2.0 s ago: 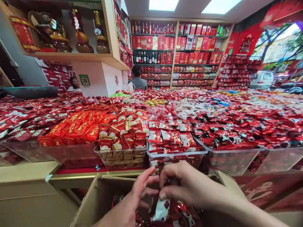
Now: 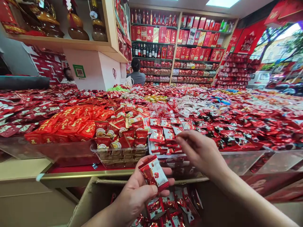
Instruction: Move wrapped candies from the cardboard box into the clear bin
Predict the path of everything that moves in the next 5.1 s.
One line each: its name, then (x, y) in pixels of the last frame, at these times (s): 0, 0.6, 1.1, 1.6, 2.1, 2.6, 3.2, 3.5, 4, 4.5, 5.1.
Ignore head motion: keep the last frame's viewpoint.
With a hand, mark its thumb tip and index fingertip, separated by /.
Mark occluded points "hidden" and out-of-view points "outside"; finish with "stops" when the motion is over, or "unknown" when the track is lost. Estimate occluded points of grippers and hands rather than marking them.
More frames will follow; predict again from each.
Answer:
red and white wrapped candy: (154, 173) (163, 177) (158, 178) (195, 130) (191, 135) stops
left hand: (160, 188)/(154, 159) (164, 186)/(162, 168) (151, 169)/(148, 160) (145, 166)/(151, 167) (157, 178)/(159, 174) (164, 192)/(165, 182) (166, 205)/(169, 197) (167, 216)/(172, 210) unknown
right hand: (179, 140)/(176, 139) (167, 172)/(169, 170) (166, 201)/(161, 175) (206, 136)/(199, 131) (198, 137)/(193, 138) (184, 122)/(181, 123) (182, 122)/(178, 124) (187, 122)/(180, 125) unknown

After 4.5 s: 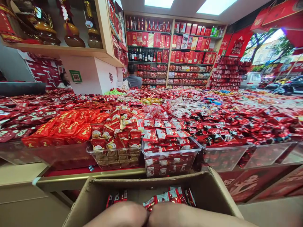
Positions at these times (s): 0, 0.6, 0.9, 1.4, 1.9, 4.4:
red and white wrapped candy: hidden (154, 180) (153, 177) (151, 173) (146, 172) hidden
left hand: outside (163, 187)/(164, 189) (150, 171)/(162, 180) (156, 186)/(148, 159) (153, 178)/(139, 164) unknown
right hand: outside (157, 169)/(161, 181) (157, 175)/(160, 180) (156, 170)/(161, 179) (153, 182)/(158, 183) (152, 185)/(149, 181)

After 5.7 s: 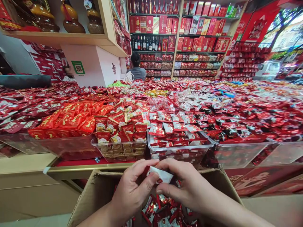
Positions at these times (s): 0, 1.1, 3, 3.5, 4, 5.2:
red and white wrapped candy: (159, 175) (155, 164) hidden hidden hidden hidden
left hand: (157, 174)/(158, 159) (153, 166)/(149, 149) unknown
right hand: (158, 187)/(155, 176) (166, 159)/(168, 150) (176, 113)/(175, 112) (142, 212)/(151, 212) (154, 211)/(152, 197) (163, 161)/(165, 164)

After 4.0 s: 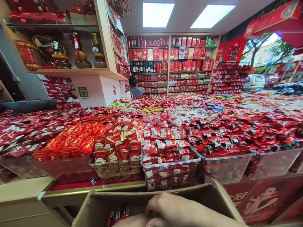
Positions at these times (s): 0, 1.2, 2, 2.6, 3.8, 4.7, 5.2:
right hand: outside/(148, 220) (152, 177)/(156, 181) (155, 180)/(155, 171) (149, 186)/(151, 183) (153, 184)/(157, 186) (166, 148)/(165, 151) unknown

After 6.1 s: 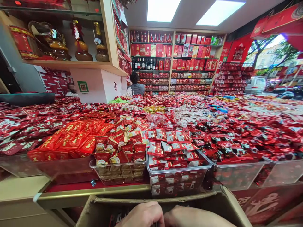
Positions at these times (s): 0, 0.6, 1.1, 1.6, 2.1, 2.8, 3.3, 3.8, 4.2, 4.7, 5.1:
red and white wrapped candy: hidden (171, 202) (167, 207) (167, 210) (159, 202) (163, 165) (153, 138) hidden hidden hidden hidden
red and white wrapped candy: hidden (153, 216) (152, 224) (150, 221) (149, 217) hidden hidden (154, 213) (154, 192) (158, 195) (160, 201)
left hand: outside (165, 207)/(166, 213) (161, 197)/(163, 214) (161, 201)/(163, 224) (156, 187)/(161, 206) unknown
right hand: outside (174, 206)/(172, 202) (171, 211)/(172, 208) (168, 210)/(172, 213) (171, 224)/(162, 204) (173, 172)/(170, 170) (156, 135)/(156, 137) (173, 132)/(167, 129) (172, 187)/(168, 168) (170, 192)/(168, 174) (172, 190)/(169, 181)

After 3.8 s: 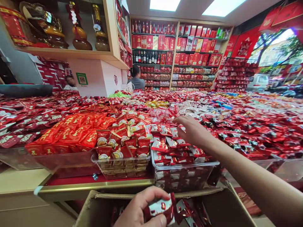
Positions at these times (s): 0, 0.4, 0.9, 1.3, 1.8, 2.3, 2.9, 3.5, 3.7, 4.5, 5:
red and white wrapped candy: (161, 210) (161, 188) (165, 192) (168, 198) (166, 193) (164, 195) (161, 191) (159, 141) (158, 139) (158, 142) (159, 143)
left hand: (168, 215)/(167, 193) (165, 196)/(152, 171) (162, 193)/(154, 166) (163, 195)/(169, 190) (160, 193)/(154, 177) (162, 200)/(160, 180) (161, 192)/(154, 174) (155, 190)/(154, 175) (159, 197)/(158, 180) (161, 207)/(166, 191) (154, 168)/(155, 153)
right hand: (178, 127)/(172, 124) (180, 184)/(176, 164) (178, 188)/(176, 170) (180, 187)/(178, 178) (179, 186)/(176, 172) (173, 198)/(174, 178) (167, 218)/(164, 197) (167, 146)/(165, 148) (165, 142)/(163, 144) (164, 145)/(162, 146) (166, 146)/(164, 145)

